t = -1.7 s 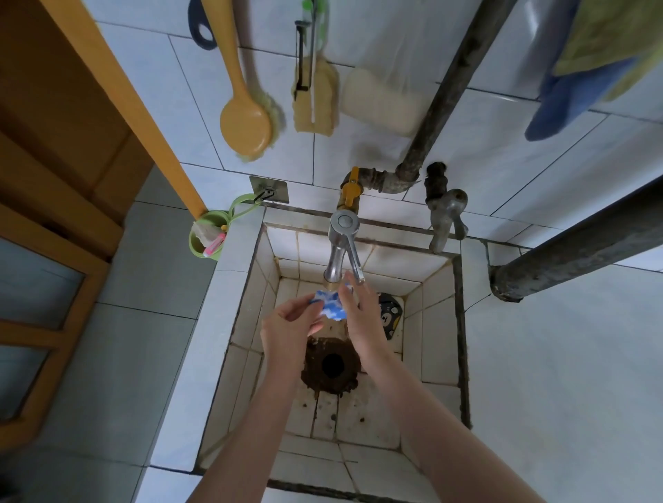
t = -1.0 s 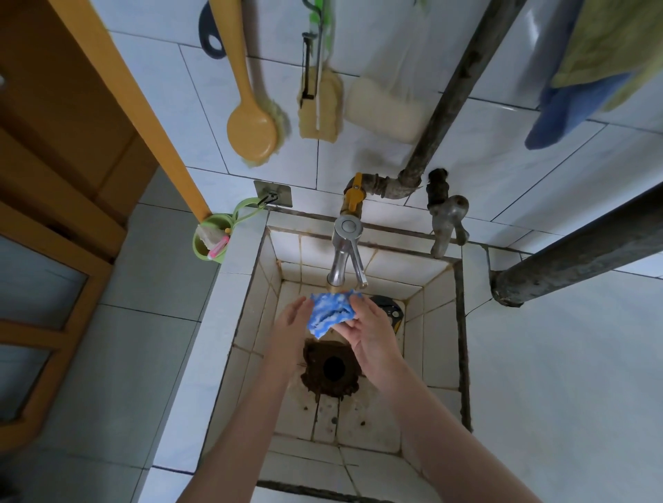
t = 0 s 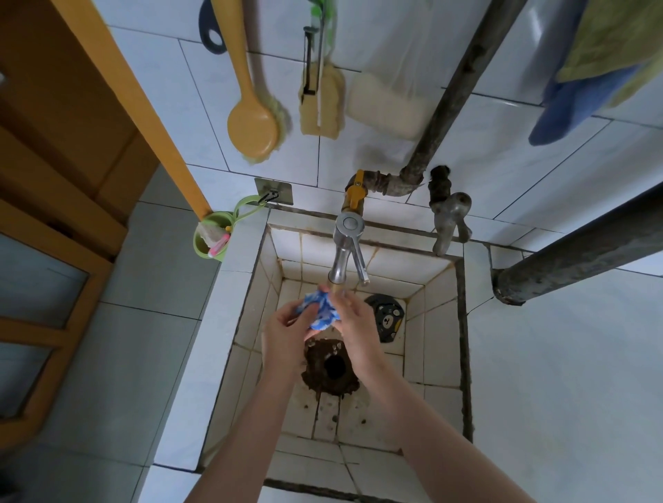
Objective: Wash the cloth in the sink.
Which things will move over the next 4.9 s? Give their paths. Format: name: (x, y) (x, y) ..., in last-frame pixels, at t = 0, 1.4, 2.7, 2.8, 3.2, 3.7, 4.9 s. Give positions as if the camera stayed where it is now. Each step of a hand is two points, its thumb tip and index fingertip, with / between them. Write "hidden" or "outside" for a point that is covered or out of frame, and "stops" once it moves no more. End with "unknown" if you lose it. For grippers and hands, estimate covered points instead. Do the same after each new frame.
blue and white striped cloth: (319, 310) (327, 315) (331, 309) (332, 305) (319, 302) (319, 304) (325, 319)
right hand: (333, 291)/(318, 294) (319, 306)/(313, 288) (344, 281)/(336, 286) (346, 278)/(336, 284) (319, 299)/(315, 297) (322, 298)/(311, 296) (325, 292)/(315, 300)

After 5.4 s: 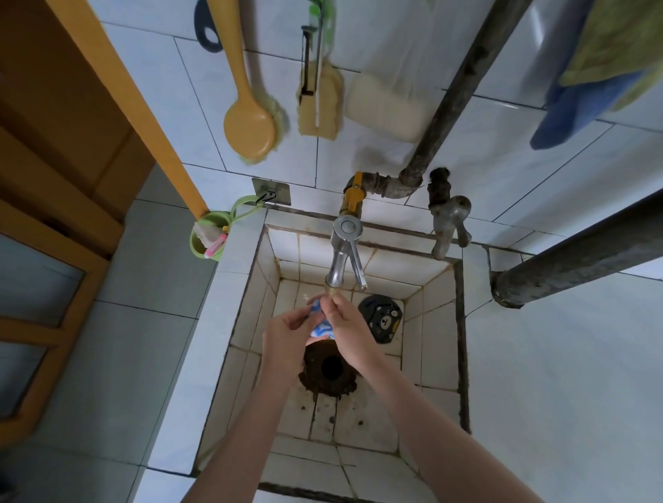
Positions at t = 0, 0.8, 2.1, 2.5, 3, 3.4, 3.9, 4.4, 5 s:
blue and white striped cloth: (321, 322) (329, 318) (331, 308) (328, 306) (314, 314) (333, 361) (373, 375) (379, 348) (381, 367)
chrome faucet lever: (356, 264) (356, 264) (354, 265) (351, 265) (339, 261) stops
left hand: (320, 315)/(321, 306) (313, 312)/(317, 300) (324, 301)/(323, 290) (323, 294)/(325, 285) (307, 305)/(312, 294) (325, 349)/(333, 338) (324, 364)/(337, 346) (356, 361)/(367, 351) (376, 363)/(380, 342)
right hand: (322, 298)/(310, 305) (331, 298)/(324, 302) (365, 249)/(353, 247) (363, 243)/(348, 265) (354, 242)/(340, 258) (327, 400)/(324, 344) (390, 376)/(385, 355) (381, 332)/(375, 315) (377, 348)/(364, 338)

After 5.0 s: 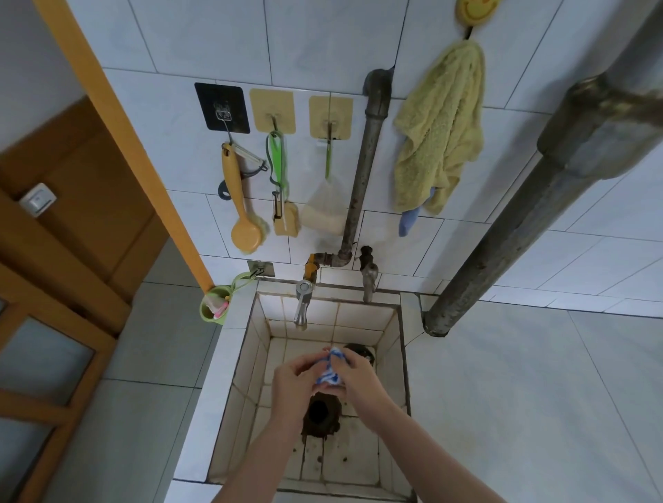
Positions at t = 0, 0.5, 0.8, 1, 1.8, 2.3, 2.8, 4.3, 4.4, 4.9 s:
blue and white striped cloth: (330, 370) (343, 370) (348, 362) (354, 370) (349, 351) (350, 350) (348, 355) (330, 363) (330, 361) (342, 368)
left hand: (325, 365)/(327, 353) (335, 370)/(322, 353) (294, 383)/(301, 375) (297, 374)/(299, 370) (298, 374)/(299, 367) (301, 376)/(300, 369) (300, 385)/(300, 376) (314, 365)/(317, 362) (325, 360)/(323, 353) (341, 354)/(338, 349)
right hand: (328, 358)/(321, 356) (324, 358)/(322, 361) (338, 352)/(336, 356) (335, 338)/(340, 359) (330, 342)/(339, 364) (326, 350)/(334, 362) (331, 353)/(336, 363) (325, 365)/(330, 349) (321, 362)/(330, 348) (345, 348)/(346, 350)

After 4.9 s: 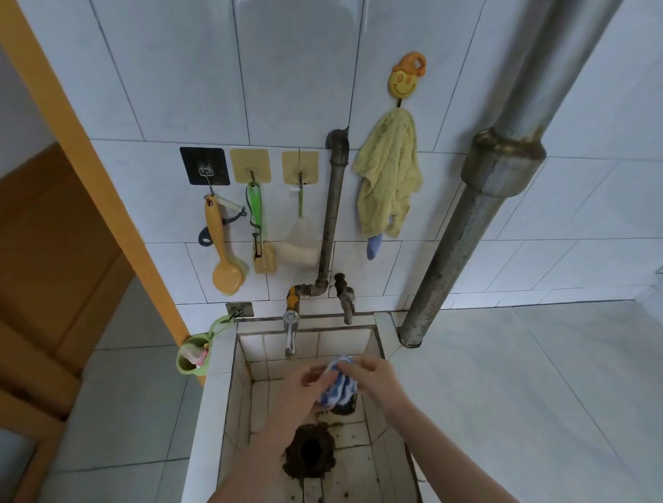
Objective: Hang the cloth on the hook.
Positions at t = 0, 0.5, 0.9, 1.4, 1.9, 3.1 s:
blue and white striped cloth: (338, 385) (331, 373) (395, 341) (568, 283) outside outside
left hand: (335, 372)/(331, 369) (312, 361)/(320, 349) (390, 345)/(388, 332) (570, 277)/(558, 288) outside outside
right hand: (338, 365)/(339, 367) (341, 391)/(344, 352) (403, 345)/(402, 334) (575, 277)/(579, 271) outside outside

